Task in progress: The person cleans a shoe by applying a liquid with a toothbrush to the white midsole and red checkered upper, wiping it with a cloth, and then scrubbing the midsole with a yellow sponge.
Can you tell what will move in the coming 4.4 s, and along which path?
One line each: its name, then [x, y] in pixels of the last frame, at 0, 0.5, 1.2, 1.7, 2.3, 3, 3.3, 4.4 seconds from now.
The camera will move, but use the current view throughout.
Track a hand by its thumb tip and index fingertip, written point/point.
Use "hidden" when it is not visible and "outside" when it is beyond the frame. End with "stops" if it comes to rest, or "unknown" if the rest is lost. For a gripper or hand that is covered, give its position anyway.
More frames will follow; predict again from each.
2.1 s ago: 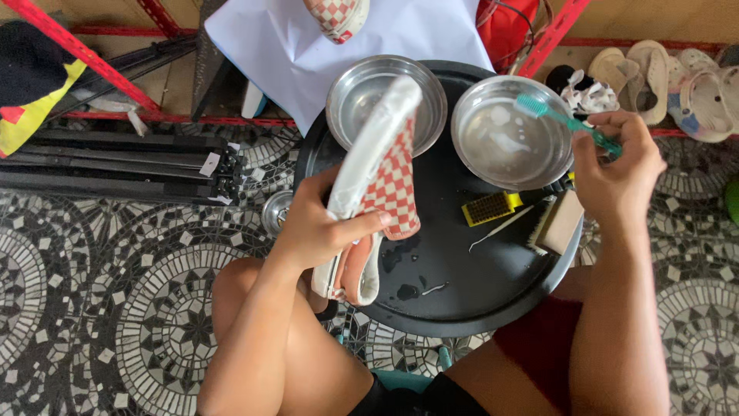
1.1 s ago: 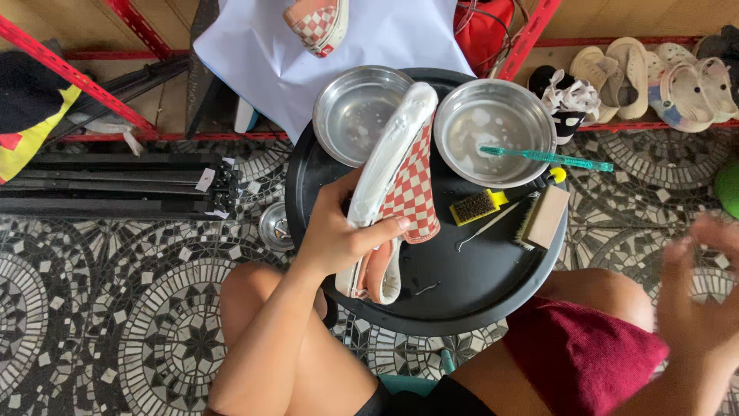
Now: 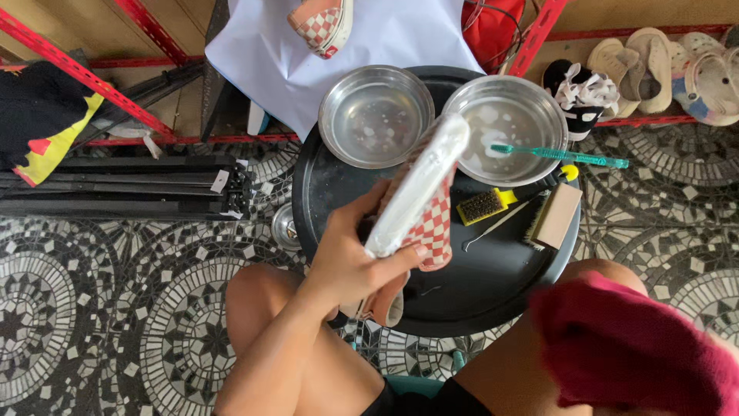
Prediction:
red checkered slip-on shoe: [413, 214] [413, 297] [405, 244] [385, 230] [327, 206] [265, 177] [280, 176] [488, 207]
maroon cloth: [540, 312] [435, 210] [474, 204] [433, 226] [396, 261] [507, 338] [599, 335] [597, 308]
left hand: [421, 252]/[409, 194] [432, 290]/[419, 259] [391, 300]/[363, 153] [374, 277]/[369, 178] [318, 231]/[321, 172] [195, 228]/[224, 149] [212, 208]/[230, 151] [303, 237]/[375, 193]

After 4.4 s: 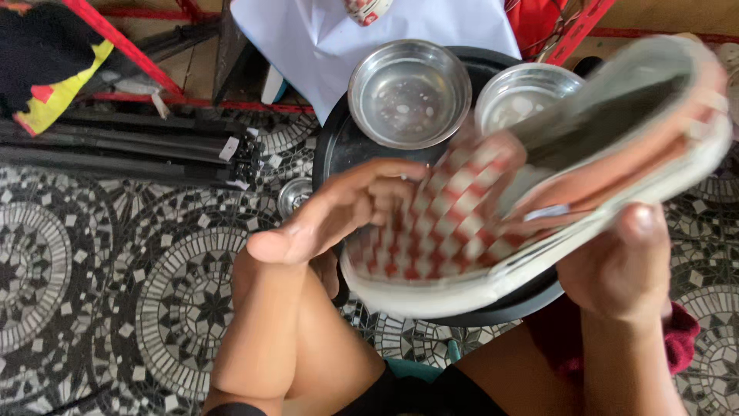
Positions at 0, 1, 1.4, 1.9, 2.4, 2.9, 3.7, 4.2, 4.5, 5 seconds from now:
red checkered slip-on shoe: [537, 196] [337, 110] [337, 106] [348, 101] [358, 105] [368, 108] [400, 138] [422, 161] [428, 161] [432, 170]
teal toothbrush: [577, 154] [578, 150] [578, 116] [465, 122] [455, 121] [468, 133] [512, 123] [474, 185] [459, 203] [513, 162]
left hand: [348, 210]/[418, 171] [308, 136]/[370, 124] [316, 123]/[372, 117] [351, 109]/[354, 117] [368, 113]/[362, 128] [371, 110]/[369, 124] [388, 146]/[389, 160] [420, 159]/[423, 182] [426, 155]/[445, 160] [436, 170]/[410, 192]
right hand: [624, 216]/[579, 157] [571, 158]/[577, 137] [587, 131]/[589, 115] [487, 144]/[470, 114] [481, 143]/[465, 121] [494, 156]/[476, 137] [537, 135]/[528, 124] [500, 162]/[509, 164] [483, 176]/[493, 183] [531, 141]/[543, 147]

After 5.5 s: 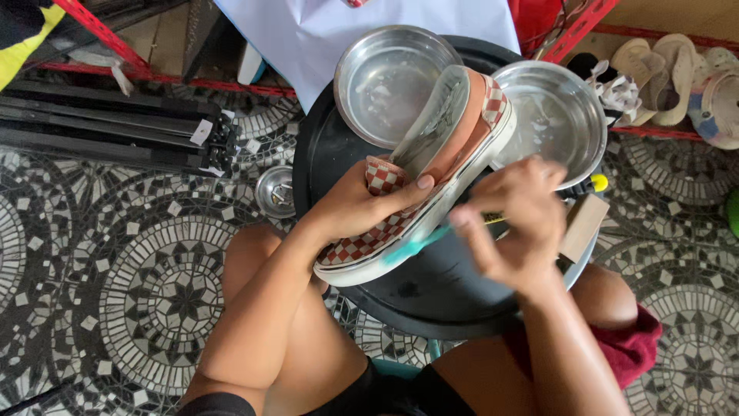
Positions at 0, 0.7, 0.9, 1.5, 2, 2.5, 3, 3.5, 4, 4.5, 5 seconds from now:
red checkered slip-on shoe: [425, 179] [433, 182] [437, 185] [431, 184] [425, 178] [422, 177] [413, 171] [417, 169] [425, 175] [435, 180] [435, 199]
teal toothbrush: [441, 232] [473, 214] [526, 183] [462, 224] [502, 186] [493, 191] [425, 240] [467, 212] [439, 238] [513, 189] [559, 174]
left hand: [434, 183]/[377, 197] [434, 190]/[380, 203] [435, 190]/[388, 207] [436, 183]/[426, 205] [428, 175]/[447, 186] [429, 175]/[393, 198] [423, 170]/[381, 197] [428, 171]/[377, 195] [433, 177]/[411, 201] [428, 181]/[443, 186] [432, 196]/[451, 201]
right hand: [468, 200]/[478, 209] [505, 188]/[511, 197] [556, 164]/[557, 173] [496, 193]/[502, 205] [532, 162]/[536, 171] [513, 176]/[510, 191] [449, 206]/[462, 217] [477, 193]/[483, 205] [464, 203]/[475, 215] [543, 168]/[541, 174] [594, 157]/[596, 154]

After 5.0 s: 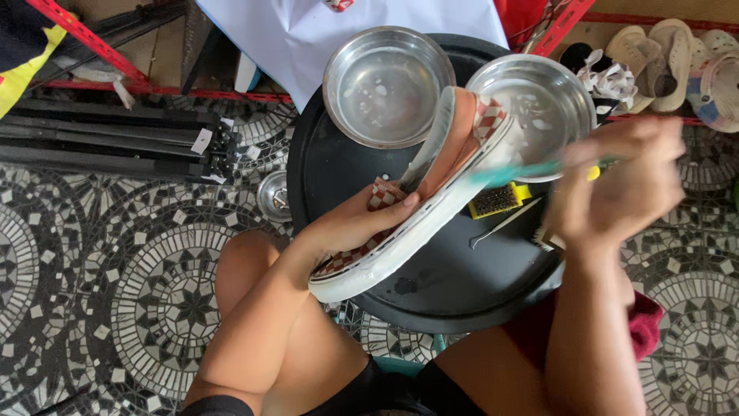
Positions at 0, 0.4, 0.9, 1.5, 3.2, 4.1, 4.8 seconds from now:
red checkered slip-on shoe: [423, 199] [424, 208] [423, 208] [421, 211] [432, 220] [422, 214] [424, 226]
teal toothbrush: [540, 169] [528, 183] [557, 166] [541, 180] [563, 179] [524, 196] [560, 178]
left hand: [418, 196]/[440, 200] [416, 210]/[427, 220] [409, 214]/[423, 214] [406, 211]/[415, 215] [428, 227]/[418, 247] [418, 220]/[410, 247] [416, 234]/[428, 242]
right hand: [571, 151]/[577, 148] [566, 152]/[563, 161] [604, 133]/[599, 146] [593, 140]/[576, 150] [600, 139]/[622, 149] [561, 158]/[558, 179] [600, 137]/[595, 153]

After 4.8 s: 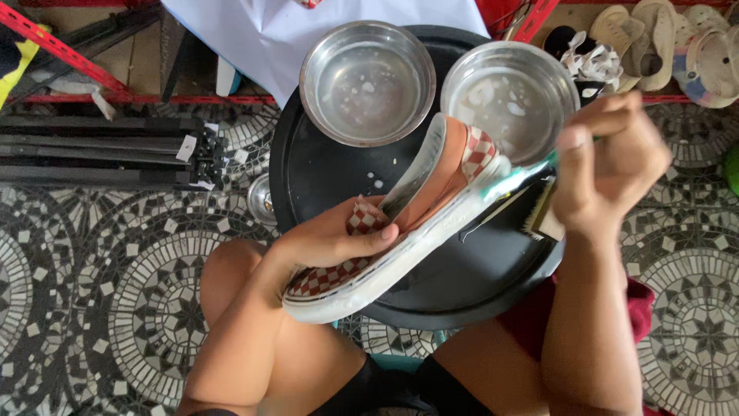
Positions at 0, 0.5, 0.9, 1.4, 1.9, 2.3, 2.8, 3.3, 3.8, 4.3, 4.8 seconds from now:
red checkered slip-on shoe: [406, 224] [408, 224] [405, 224] [409, 213] [406, 218] [405, 206] [402, 202] [402, 197] [400, 208] [403, 212] [396, 239]
teal toothbrush: [540, 166] [549, 146] [518, 176] [566, 147] [540, 169] [501, 180] [467, 197] [445, 214] [519, 164] [532, 166] [497, 232]
left hand: [398, 233]/[413, 239] [400, 229]/[406, 245] [397, 229]/[417, 228] [381, 217]/[403, 208] [379, 225]/[405, 215] [392, 207]/[404, 215] [394, 198]/[390, 217] [388, 193]/[395, 205] [389, 203]/[382, 215] [387, 215]/[393, 217] [362, 286]/[394, 237]
right hand: [578, 122]/[575, 138] [586, 106]/[581, 126] [557, 127]/[549, 138] [605, 116]/[596, 128] [581, 127]/[573, 142] [535, 144]/[528, 164] [506, 166]/[515, 174] [481, 175]/[486, 188] [587, 133]/[570, 153] [576, 134]/[572, 139] [459, 275]/[444, 174]

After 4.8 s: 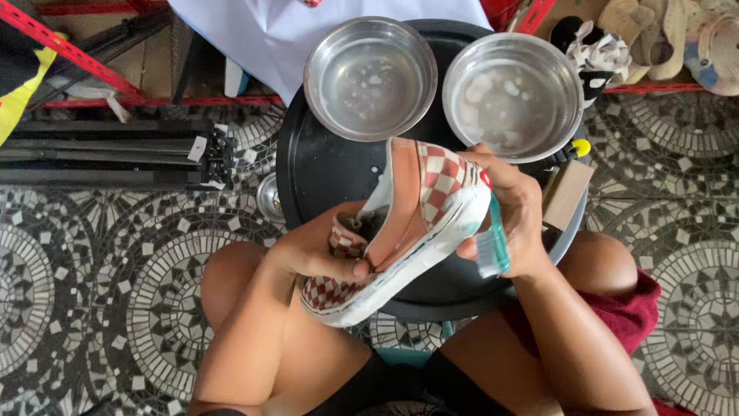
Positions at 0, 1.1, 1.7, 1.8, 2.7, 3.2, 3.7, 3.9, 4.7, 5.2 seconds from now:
red checkered slip-on shoe: [398, 231] [363, 275] [360, 274] [360, 276] [352, 278] [345, 272] [360, 278] [366, 283] [374, 275] [375, 272]
teal toothbrush: [497, 222] [449, 215] [452, 211] [432, 251] [429, 263] [441, 235] [461, 220] [439, 262] [461, 253] [451, 260]
left hand: [366, 277]/[398, 229] [380, 232]/[393, 271] [376, 224]/[371, 269] [374, 224]/[368, 263] [360, 225]/[348, 258] [354, 223]/[348, 256] [376, 227]/[378, 271] [386, 232]/[396, 274] [402, 215]/[389, 257] [400, 214]/[385, 255]
right hand: [459, 263]/[446, 167] [455, 185]/[466, 187] [459, 178]/[469, 185] [446, 202]/[455, 205] [442, 221]/[445, 223] [453, 200]/[462, 199] [475, 188]/[478, 195] [457, 209]/[462, 217] [486, 222]/[501, 218] [478, 226]/[485, 221]

